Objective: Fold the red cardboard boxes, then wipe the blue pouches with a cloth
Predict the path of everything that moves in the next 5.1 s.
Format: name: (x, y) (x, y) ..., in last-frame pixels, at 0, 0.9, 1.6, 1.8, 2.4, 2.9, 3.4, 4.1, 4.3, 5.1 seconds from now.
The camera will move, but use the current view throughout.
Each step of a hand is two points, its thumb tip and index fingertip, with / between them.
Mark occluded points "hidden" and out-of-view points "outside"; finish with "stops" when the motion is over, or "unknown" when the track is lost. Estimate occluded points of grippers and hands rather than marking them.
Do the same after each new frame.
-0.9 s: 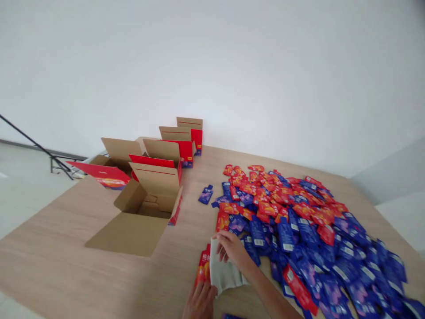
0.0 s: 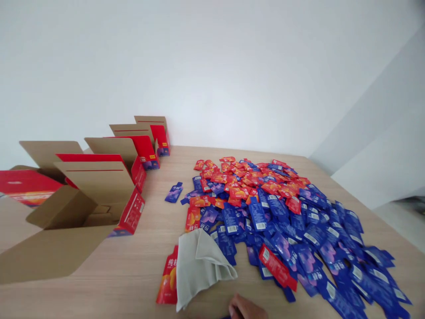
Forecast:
light grey cloth: (199, 264) (191, 249) (193, 309) (215, 285) (207, 294) (242, 303) (222, 281) (215, 288) (187, 311) (217, 278)
blue pouch: hidden hidden (222, 317) outside outside outside outside outside (224, 318) outside

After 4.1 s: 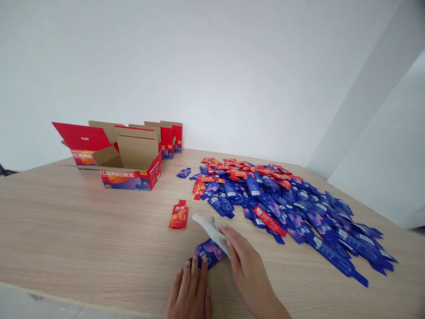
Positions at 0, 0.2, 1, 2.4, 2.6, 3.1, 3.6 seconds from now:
light grey cloth: (214, 234) (188, 253) (215, 237) (282, 246) (258, 251) (212, 257) (236, 238)
blue pouch: (209, 253) (220, 241) (209, 256) (210, 253) (223, 269) (232, 257) (221, 263)
left hand: (203, 287)/(205, 265) (204, 288)/(203, 275) (203, 286)/(206, 262) (194, 250)/(204, 246) (199, 251)/(206, 246) (208, 294)/(211, 274) (202, 289)/(213, 266)
right hand: (228, 248)/(216, 232) (211, 267)/(192, 250) (235, 255)/(217, 240) (290, 238)/(283, 231) (267, 243)/(257, 235) (218, 282)/(207, 264) (246, 259)/(236, 242)

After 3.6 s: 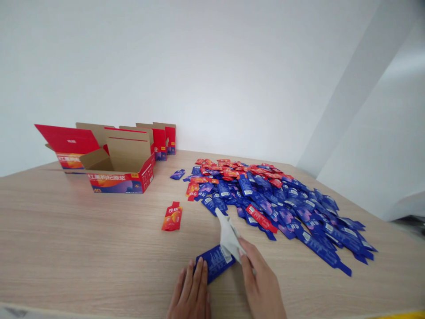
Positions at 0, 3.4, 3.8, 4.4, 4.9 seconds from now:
light grey cloth: (229, 237) (231, 231) (224, 238) (249, 239) (250, 241)
blue pouch: (214, 262) (213, 260) (207, 260) (197, 260) (184, 258)
left hand: (196, 290)/(207, 266) (203, 298)/(206, 275) unknown
right hand: (238, 256)/(229, 241) (245, 249)/(230, 233) (240, 265)/(220, 245) (261, 261)/(247, 242) (259, 260)/(248, 244)

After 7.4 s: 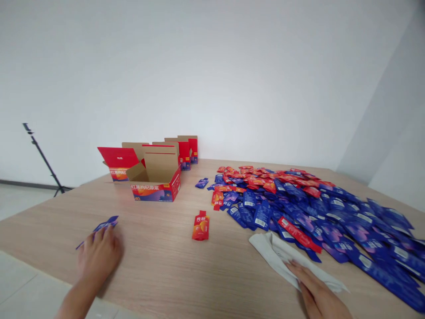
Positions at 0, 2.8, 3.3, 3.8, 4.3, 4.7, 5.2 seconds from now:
light grey cloth: (286, 260) hidden hidden (296, 271) (246, 246) (248, 254) (229, 252)
blue pouch: (100, 230) (109, 231) stops
blue pouch: hidden (230, 244) (244, 248) (238, 256) (234, 262) (228, 265) (249, 244)
left hand: (113, 235)/(115, 227) (232, 248)/(232, 236) (234, 261)/(243, 247) (220, 272)/(232, 256) (228, 289)/(232, 266) (229, 291)/(234, 268) (229, 292)/(234, 272)

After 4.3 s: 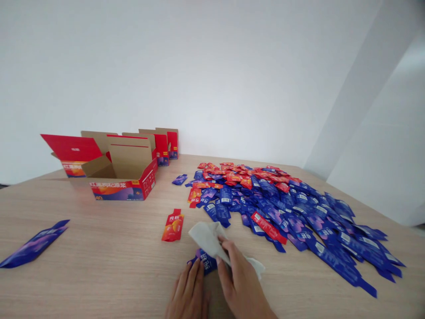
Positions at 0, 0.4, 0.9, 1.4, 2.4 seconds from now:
light grey cloth: (218, 245) (221, 252) (200, 253) (249, 239) (201, 255)
blue pouch: (206, 261) (200, 265) (223, 241) (213, 253) hidden
left hand: (198, 290)/(203, 266) (199, 293)/(205, 268) (199, 294)/(205, 272) (199, 292)/(208, 266) (197, 292)/(205, 276)
right hand: (222, 260)/(217, 248) (227, 277)/(210, 253) (216, 264)/(202, 244) (250, 249)/(238, 233) (212, 283)/(192, 257)

